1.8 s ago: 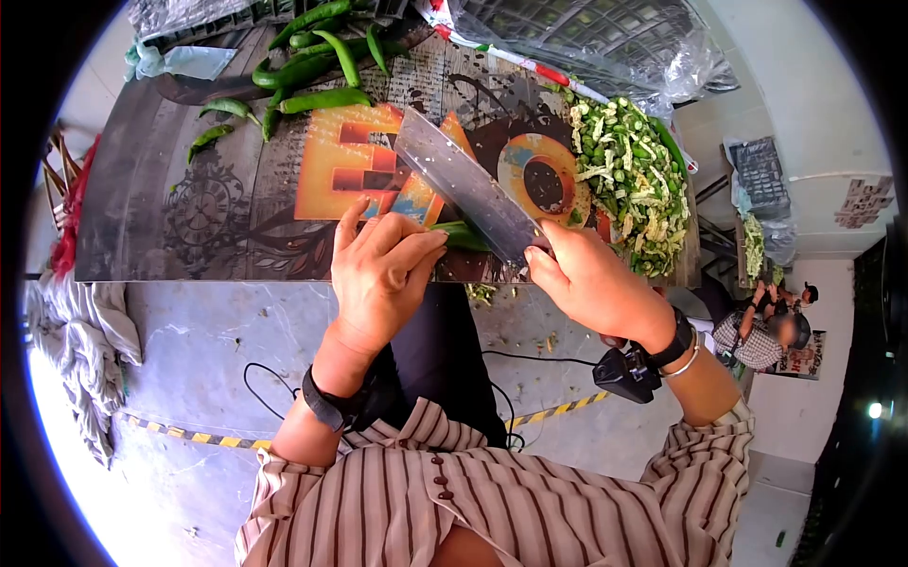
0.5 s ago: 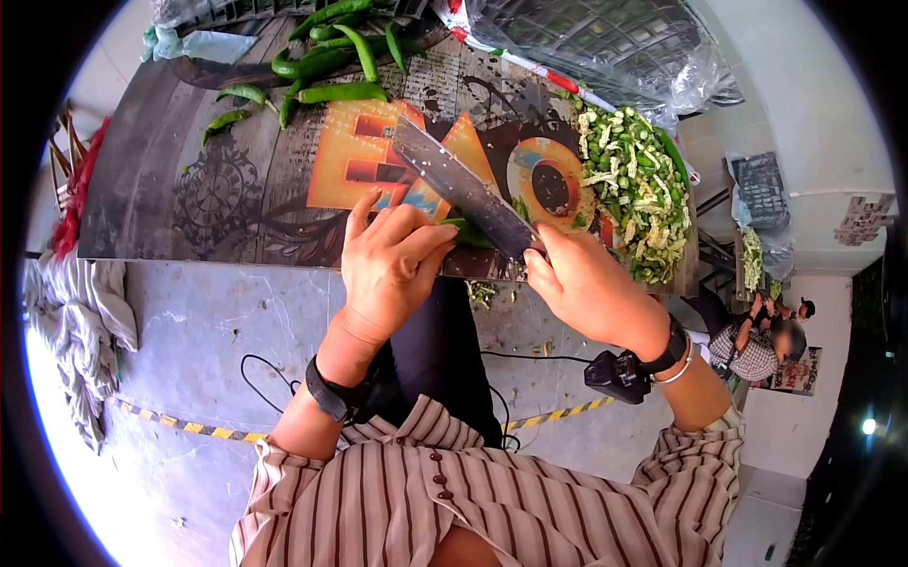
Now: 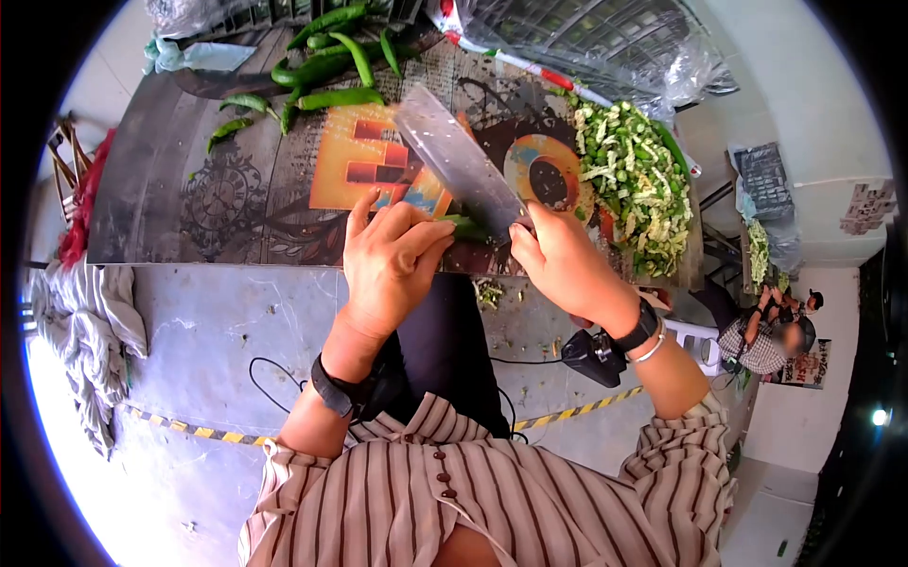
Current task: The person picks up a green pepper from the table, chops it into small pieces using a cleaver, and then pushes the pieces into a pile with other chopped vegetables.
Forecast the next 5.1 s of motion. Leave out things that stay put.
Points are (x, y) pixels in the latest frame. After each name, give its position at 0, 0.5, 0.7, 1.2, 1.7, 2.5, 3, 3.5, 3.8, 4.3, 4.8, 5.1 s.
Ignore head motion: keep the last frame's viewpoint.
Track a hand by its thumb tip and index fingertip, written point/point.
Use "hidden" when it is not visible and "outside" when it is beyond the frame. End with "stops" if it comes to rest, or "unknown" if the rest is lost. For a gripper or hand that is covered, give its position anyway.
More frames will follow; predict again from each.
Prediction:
steel cleaver with wooden handle: (470, 173) (480, 195) (479, 196) (468, 161) (601, 220) (516, 207) (499, 205) (499, 201) (501, 202) (494, 201) (482, 194) (486, 189)
green pepper: (457, 228) (456, 228) (453, 229) (457, 228) (462, 231) (478, 239) (475, 237) (473, 236) stops
left hand: (443, 239)/(445, 230) (443, 239)/(444, 230) (443, 239)/(445, 229) (442, 238)/(446, 230) (442, 240)/(446, 224) (460, 249)/(469, 236) stops
right hand: (512, 228)/(531, 232) (531, 256)/(545, 256) (529, 252)/(546, 254) (505, 220)/(524, 230) (603, 273)/(598, 286) (543, 286)/(559, 286) (534, 279)/(551, 276) (538, 278)/(557, 274) (538, 280)/(556, 274) (536, 270)/(551, 260) (528, 260)/(546, 254) (524, 256)/(541, 249)

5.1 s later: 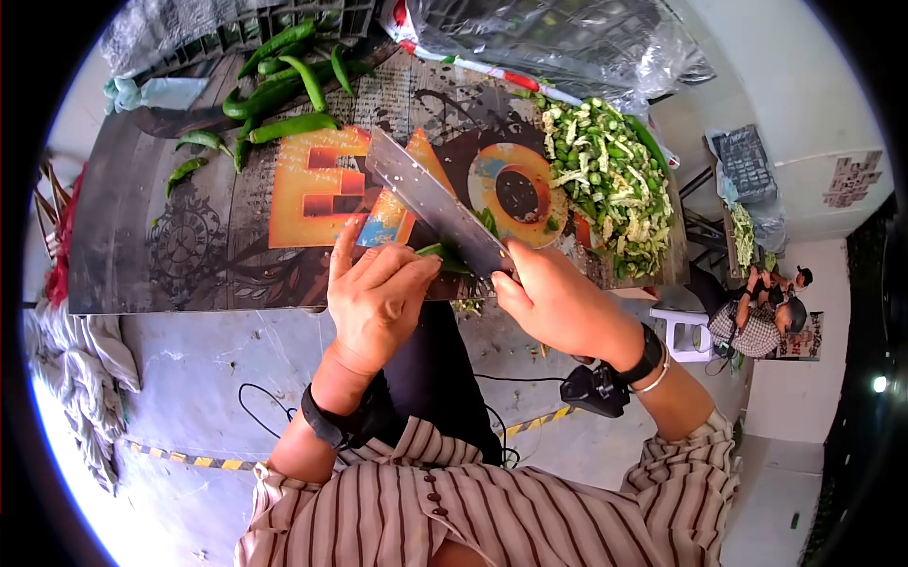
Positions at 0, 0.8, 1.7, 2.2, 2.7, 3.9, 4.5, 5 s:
steel cleaver with wooden handle: (447, 213) (471, 244) (532, 213) (561, 252) (518, 245) (466, 224) (443, 194) (514, 199)
left hand: (423, 271)/(432, 265) (425, 267)/(431, 263) (419, 261)/(424, 241) (418, 270)/(428, 252) (420, 273)/(431, 249) (417, 271)/(430, 257) stops
right hand: (492, 281)/(511, 271) (518, 307)/(537, 301) (548, 286)/(552, 295) (569, 315)/(569, 325) (535, 320)/(537, 320) (500, 295)/(503, 298) (474, 264)/(493, 269) (527, 264)/(537, 277)

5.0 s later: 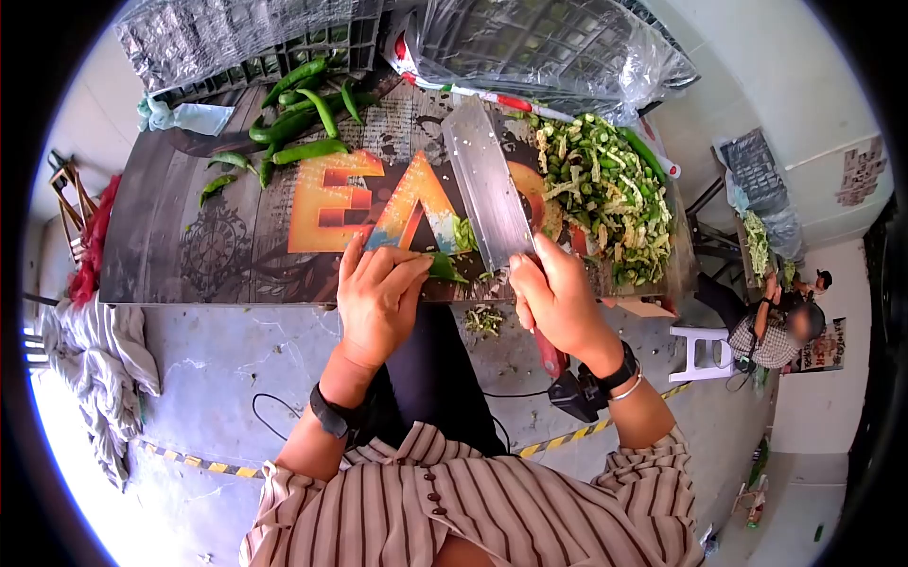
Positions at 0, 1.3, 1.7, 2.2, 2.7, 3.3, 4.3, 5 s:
steel cleaver with wooden handle: (495, 204) (459, 227) (442, 232) (436, 210) (452, 236) (449, 230) (452, 239) (504, 234)
right hand: (509, 263)/(520, 275) (487, 290)/(504, 298) (475, 293)/(495, 295) (461, 273)/(482, 278) (477, 293)/(495, 301) (459, 276)/(473, 282) (464, 284)/(480, 293) (512, 274)/(522, 286)

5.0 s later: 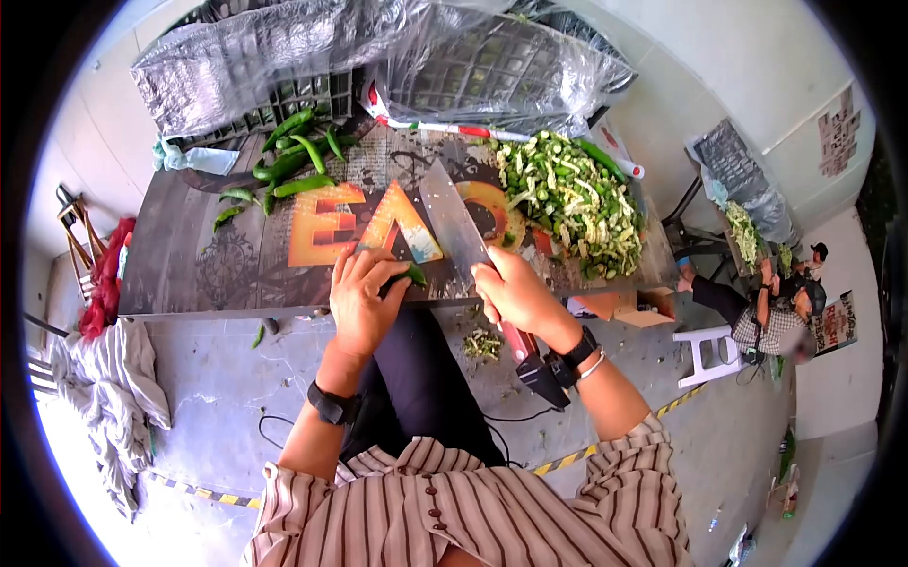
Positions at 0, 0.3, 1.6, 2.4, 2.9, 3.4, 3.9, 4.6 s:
steel cleaver with wooden handle: (461, 234) (507, 216) (449, 228) (571, 178) (434, 245) (415, 247) (406, 249) (410, 235)
right hand: (472, 267)/(483, 278) (516, 242)/(514, 254) (470, 279)/(468, 287) (532, 287)/(529, 263) (469, 322)/(457, 299) (454, 324)/(444, 299) (457, 322)/(446, 294) (458, 288)/(443, 296)

